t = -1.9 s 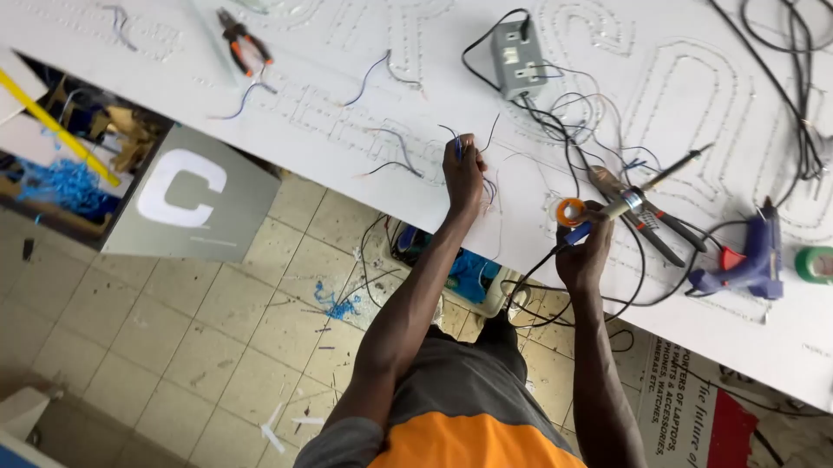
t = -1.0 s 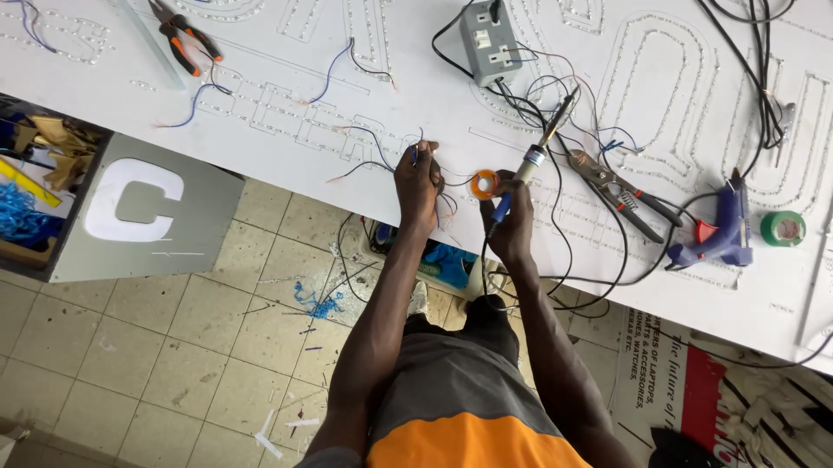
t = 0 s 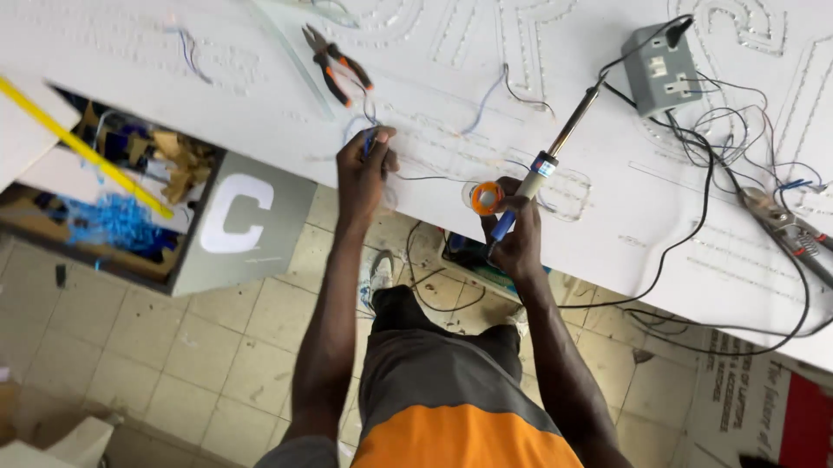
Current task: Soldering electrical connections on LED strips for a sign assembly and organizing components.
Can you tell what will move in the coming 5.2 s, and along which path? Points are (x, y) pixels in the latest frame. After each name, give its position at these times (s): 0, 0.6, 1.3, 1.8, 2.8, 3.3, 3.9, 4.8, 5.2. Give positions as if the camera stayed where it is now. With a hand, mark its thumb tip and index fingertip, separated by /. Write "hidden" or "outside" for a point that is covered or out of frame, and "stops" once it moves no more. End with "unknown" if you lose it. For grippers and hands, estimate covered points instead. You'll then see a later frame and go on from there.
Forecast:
blue-handled soldering iron: (544, 165) (442, 132) (442, 137) (448, 142) (713, 425) outside outside outside outside
orange solder spool: (487, 198) (401, 157) (398, 160) (402, 163) (634, 408) outside (779, 312) stops
bunch of short blue and black wires: (370, 143) (205, 98) (294, 139) (347, 163) (582, 340) (712, 240) (650, 212) (817, 330) outside
left hand: (384, 133)/(394, 135) (182, 60)/(201, 60) (295, 137)/(297, 115) (350, 173)/(354, 128) (602, 340)/(614, 358) (747, 230)/(744, 252) (678, 199)/(648, 173) outside/(817, 290) outside
right hand: (481, 206)/(495, 208) (407, 168)/(404, 166) (401, 168)/(398, 166) (402, 172)/(400, 167) (623, 410)/(647, 424) outside (828, 336)/(824, 332) outside outside

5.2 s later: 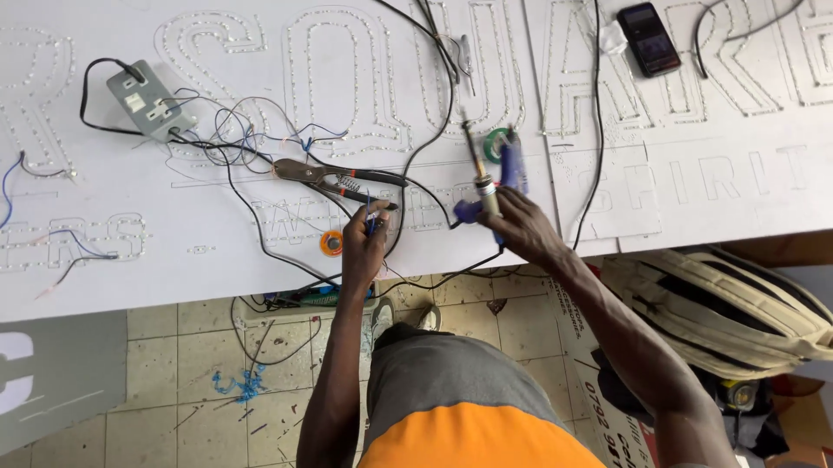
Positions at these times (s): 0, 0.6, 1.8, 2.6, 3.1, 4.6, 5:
blue-handled soldering iron: (485, 187) (495, 181) (375, 185) (460, 149) (484, 123) (452, 212) (498, 137)
orange solder spool: (333, 242) (333, 242) (333, 242) (333, 242) (333, 242) (351, 218) (353, 167)
bunch of short blue and black wires: (372, 224) (346, 214) (345, 215) (407, 167) (428, 137) (400, 242) (436, 168)
blue hot glue gun: (508, 185) (535, 197) stops
metal snips with black and orange handles: (332, 178) (332, 178) (332, 178) (331, 187) (325, 116) (333, 79) (333, 79)
left hand: (386, 218)/(390, 206) (359, 203)/(370, 202) (317, 184)/(347, 183) (356, 204)/(374, 186) (359, 118)/(371, 82) (387, 255)/(373, 243) (396, 122)/(378, 96)
right hand: (493, 218)/(478, 220) (469, 223)/(473, 221) (349, 224)/(354, 232) (428, 180)/(429, 189) (444, 152)/(449, 158) (414, 249)/(411, 249) (467, 189)/(456, 177)

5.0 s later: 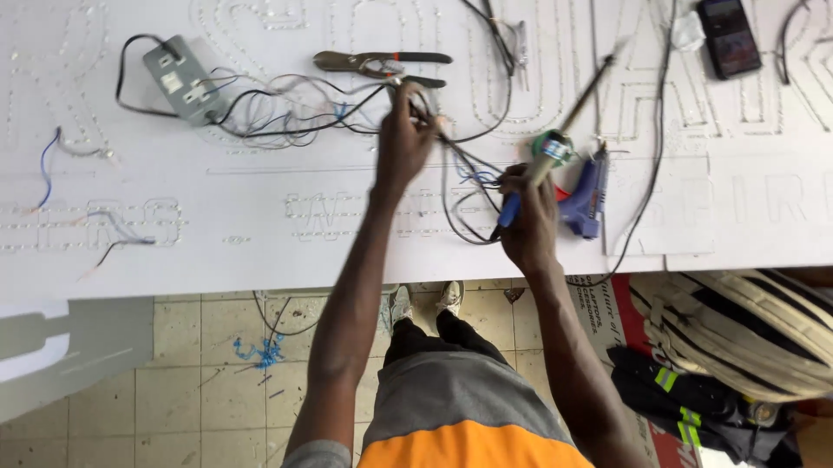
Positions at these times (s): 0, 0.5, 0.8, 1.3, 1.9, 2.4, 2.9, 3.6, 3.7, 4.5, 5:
blue-handled soldering iron: (553, 148) (647, 189) (673, 209) (652, 180) (491, 112) (458, 128) (437, 158) (649, 133) (677, 142) (465, 189) (456, 191)
orange solder spool: (390, 166) (393, 99) stops
bunch of short blue and black wires: (482, 177) (577, 195) (608, 215) (576, 185) (429, 139) (395, 143) (315, 179) (475, 188) (486, 185) (322, 179) (314, 178)
blue hot glue gun: (586, 198) (575, 200) (578, 203) (520, 66) outside (383, 16) stops
left hand: (439, 120)/(422, 91) (537, 236)/(544, 203) (531, 225)/(531, 207) (513, 135)/(495, 133) (391, 34)/(373, 38) (411, 161)/(421, 155) (317, 178)/(330, 178) (479, 165)/(500, 166) (496, 172)/(508, 161) (319, 191)/(311, 174) (294, 186)/(300, 165)
right hand: (513, 200)/(504, 190) (591, 206)/(588, 212) (617, 217)/(613, 226) (590, 187)/(587, 203) (458, 145)/(450, 150) (427, 155)/(408, 157) (416, 194)/(417, 193) (574, 180)/(605, 189) (592, 189)/(625, 201) (438, 237)/(454, 233) (443, 222)/(440, 229)

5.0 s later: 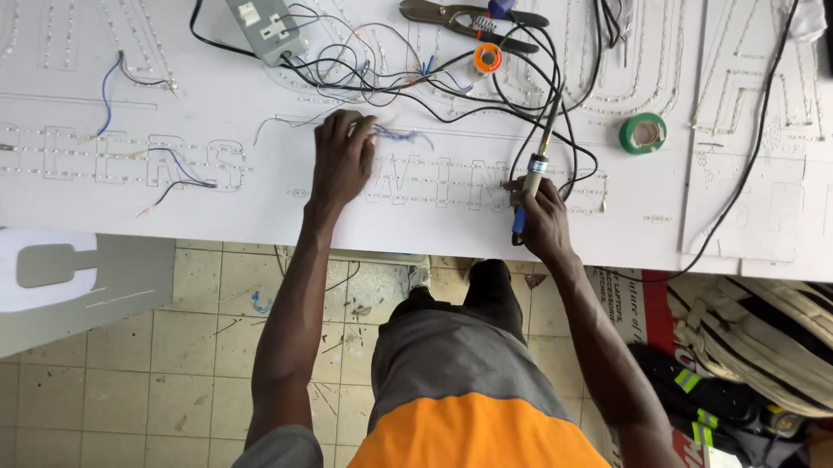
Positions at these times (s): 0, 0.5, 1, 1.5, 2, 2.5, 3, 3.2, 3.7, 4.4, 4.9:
blue-handled soldering iron: (538, 165) (559, 141) (575, 134) (611, 159) (584, 146) (576, 144) (657, 168) outside (620, 215) (601, 99) (507, 165)
bunch of short blue and black wires: (391, 134) (375, 121) stops
thin piece of solder wire: (284, 122) (275, 94) (396, 143) (537, 198) (511, 185) (506, 186) (495, 201) (517, 206) (532, 126) hidden hidden
left hand: (367, 140)/(377, 119) (276, 108)/(288, 96) (347, 121)/(361, 123) (527, 199)/(537, 196) (497, 181)/(495, 186) (495, 178)/(491, 184) (496, 207)/(499, 201) (518, 207)/(523, 196) (532, 124)/(538, 122) (383, 143)/(379, 144) (362, 175)/(360, 173)
right hand: (516, 197)/(515, 205) (540, 173)/(534, 179) (546, 171)/(544, 178) (539, 196)/(564, 211) (519, 194)/(533, 194) (520, 194)/(533, 197) (604, 208)/(618, 190) (806, 191)/outside (651, 177)/(641, 183) (630, 126)/(617, 104) (538, 164)/(530, 162)

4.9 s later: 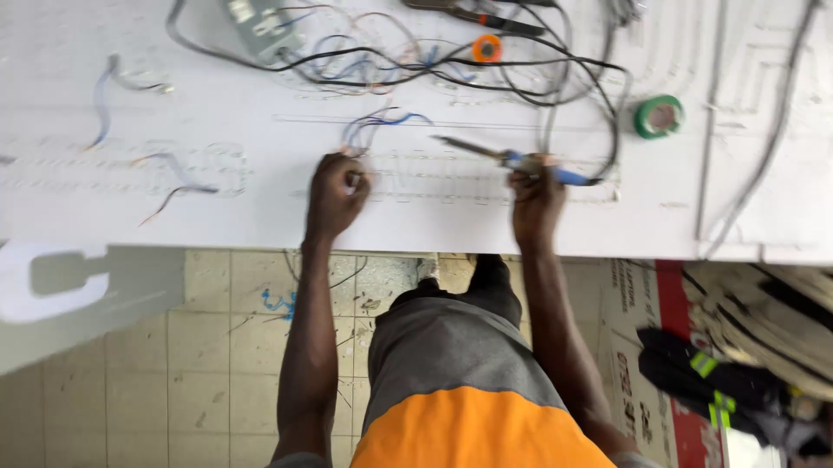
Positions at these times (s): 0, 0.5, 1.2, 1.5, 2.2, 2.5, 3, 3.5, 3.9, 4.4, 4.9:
blue-handled soldering iron: (514, 160) (489, 171) (457, 184) stops
right hand: (546, 158)/(538, 156) (522, 171)/(513, 169) (484, 177)/(479, 182) stops

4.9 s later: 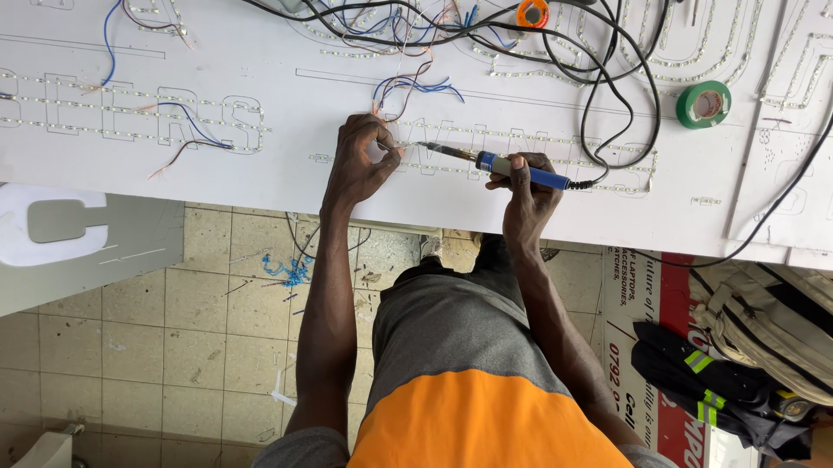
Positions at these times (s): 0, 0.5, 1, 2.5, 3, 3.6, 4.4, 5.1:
blue-handled soldering iron: (487, 161) (485, 159) (487, 160) (494, 159) (486, 158) (498, 157) (569, 145) (592, 161)
bunch of short blue and black wires: (406, 83) (406, 83) (406, 83) (406, 83) (406, 83) (406, 83) (406, 83) (405, 24)
left hand: (401, 151)/(390, 152) (400, 153)/(390, 152) (400, 150)/(393, 151) (399, 154)/(389, 153) (399, 153)/(395, 151) (398, 141)/(387, 146) (376, 105)/(377, 82) outside
right hand: (518, 156)/(510, 162) (518, 153)/(508, 160) (519, 155)/(510, 161) (530, 157)/(519, 160) (520, 156)/(510, 158) (536, 154)/(522, 155) (611, 149)/(598, 153) (634, 167)/(618, 167)

